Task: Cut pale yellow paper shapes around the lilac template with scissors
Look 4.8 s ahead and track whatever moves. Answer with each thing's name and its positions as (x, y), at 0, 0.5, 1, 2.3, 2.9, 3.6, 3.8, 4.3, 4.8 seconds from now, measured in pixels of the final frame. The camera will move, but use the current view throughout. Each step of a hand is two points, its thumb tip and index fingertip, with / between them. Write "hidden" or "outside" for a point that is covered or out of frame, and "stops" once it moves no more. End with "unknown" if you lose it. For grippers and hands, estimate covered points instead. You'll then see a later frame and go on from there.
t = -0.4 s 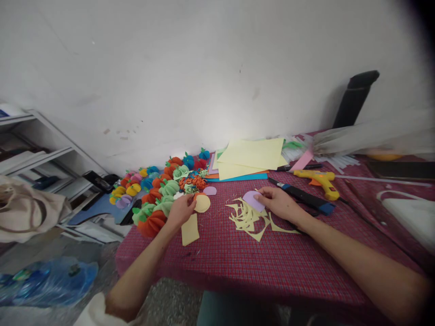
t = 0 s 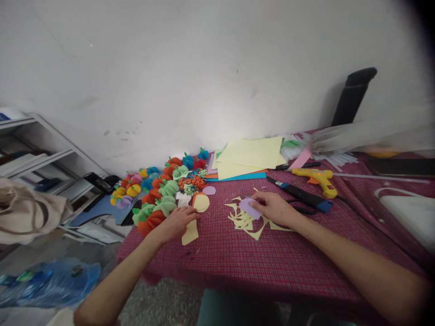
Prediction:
lilac paper template: (249, 207) (250, 208) (251, 207) (253, 204) (255, 191) (250, 200) stops
folded pale yellow paper rectangle: (190, 233) (190, 233) (190, 233) (181, 225) (244, 202) (246, 194) stops
right hand: (251, 202)/(251, 207) (252, 203)/(251, 206) (252, 202)/(251, 205) (254, 199)/(255, 203) (259, 185)/(259, 191) (253, 193)/(255, 199) stops

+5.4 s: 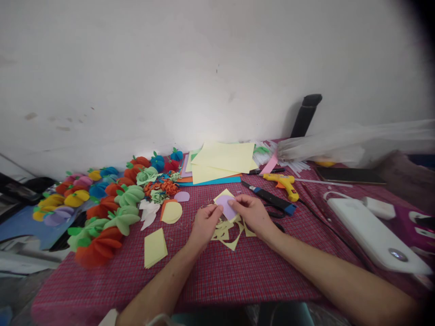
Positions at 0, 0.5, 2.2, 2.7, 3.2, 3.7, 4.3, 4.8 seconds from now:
lilac paper template: (226, 206) (226, 206) (232, 199) (233, 195) (231, 199) (230, 200) (233, 202) (230, 197)
folded pale yellow paper rectangle: (223, 200) (222, 200) (223, 204) (219, 202) (221, 208) (218, 207) (218, 208) (218, 198)
left hand: (222, 207)/(224, 217) (220, 206)/(222, 217) (212, 206)/(209, 189) (213, 206)/(216, 204) (215, 205)/(224, 206) (222, 211)/(223, 206) (225, 217)/(223, 212) (219, 208)/(221, 208)
right hand: (230, 202)/(230, 207) (231, 200)/(230, 200) (231, 199)/(230, 205) (237, 195)/(235, 201) (233, 200)/(233, 207) (232, 200)/(232, 207) (237, 203)/(236, 210) (233, 198)/(230, 208)

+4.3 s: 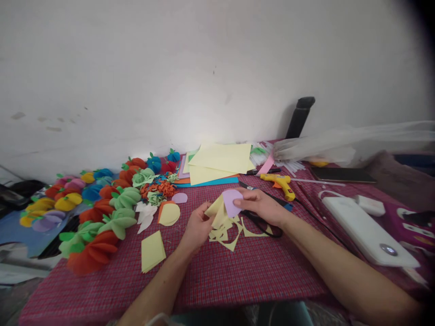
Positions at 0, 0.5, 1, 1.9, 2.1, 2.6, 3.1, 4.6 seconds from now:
lilac paper template: (232, 202) (229, 197) (226, 208) (225, 212) stops
folded pale yellow paper rectangle: (217, 209) (216, 199) (217, 205) (222, 204) stops
left hand: (224, 218)/(222, 213) (218, 209)/(220, 208) (218, 208)/(218, 216) (218, 210)/(220, 221) (218, 210)/(221, 220) (220, 210)/(222, 222) (222, 213)/(223, 224) (217, 210)/(220, 215)
right hand: (236, 203)/(235, 211) (232, 199)/(229, 209) (229, 208)/(227, 216) (227, 211)/(230, 220) (228, 210)/(231, 220) (227, 211)/(233, 221) (227, 211)/(234, 222) (227, 208)/(230, 213)

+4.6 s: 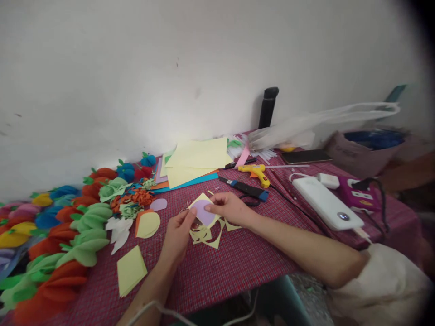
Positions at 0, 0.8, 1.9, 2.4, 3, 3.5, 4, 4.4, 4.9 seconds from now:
left hand: (197, 211)/(202, 216) (198, 211)/(203, 218) (196, 210)/(204, 212) (201, 213)/(206, 213) (201, 212)/(206, 215) (201, 212)/(206, 218) (202, 212)/(205, 221) (192, 210)/(198, 208) (187, 207)/(197, 209)
right hand: (206, 208)/(211, 212) (207, 206)/(211, 210) (206, 209)/(211, 213) (207, 209)/(209, 212) (206, 210)/(210, 213) (206, 209)/(210, 214) (206, 209)/(210, 214) (206, 214)/(207, 219) (205, 217)/(208, 222)

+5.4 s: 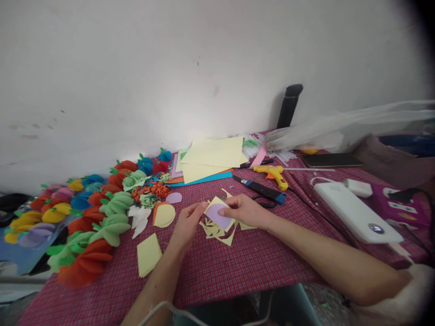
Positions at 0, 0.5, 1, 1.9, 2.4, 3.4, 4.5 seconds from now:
lilac paper template: (218, 215) (219, 216) (219, 219) (210, 206) (213, 212) (212, 216) (212, 216)
folded pale yellow paper rectangle: (216, 206) (217, 206) (217, 209) (209, 200) (210, 203) (207, 206) (208, 207)
left hand: (206, 204)/(213, 209) (214, 208)/(216, 215) (219, 217)/(221, 215) (210, 207)/(212, 203) (212, 207)/(215, 203) (213, 208)/(216, 206) (215, 209)/(217, 208)

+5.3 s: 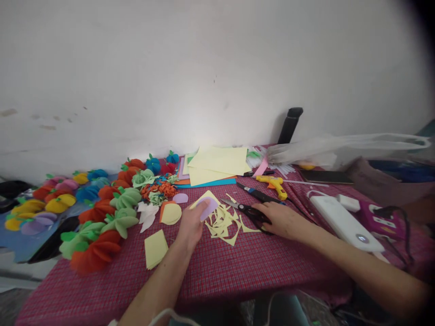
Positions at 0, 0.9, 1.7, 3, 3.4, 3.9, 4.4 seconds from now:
lilac paper template: (207, 208) (202, 190) (207, 193) stops
black-handled scissors: (250, 213) (236, 195) (231, 202) stops
folded pale yellow paper rectangle: (204, 201) (196, 185) (202, 186) stops
left hand: (210, 201)/(209, 200) (202, 181)/(201, 180) (206, 186)/(206, 186) stops
right hand: (264, 222)/(252, 209) (242, 209)/(232, 203) (236, 217)/(225, 209) (234, 216)/(223, 209) (233, 215)/(223, 209) (233, 216)/(224, 211) (237, 217)/(227, 212)

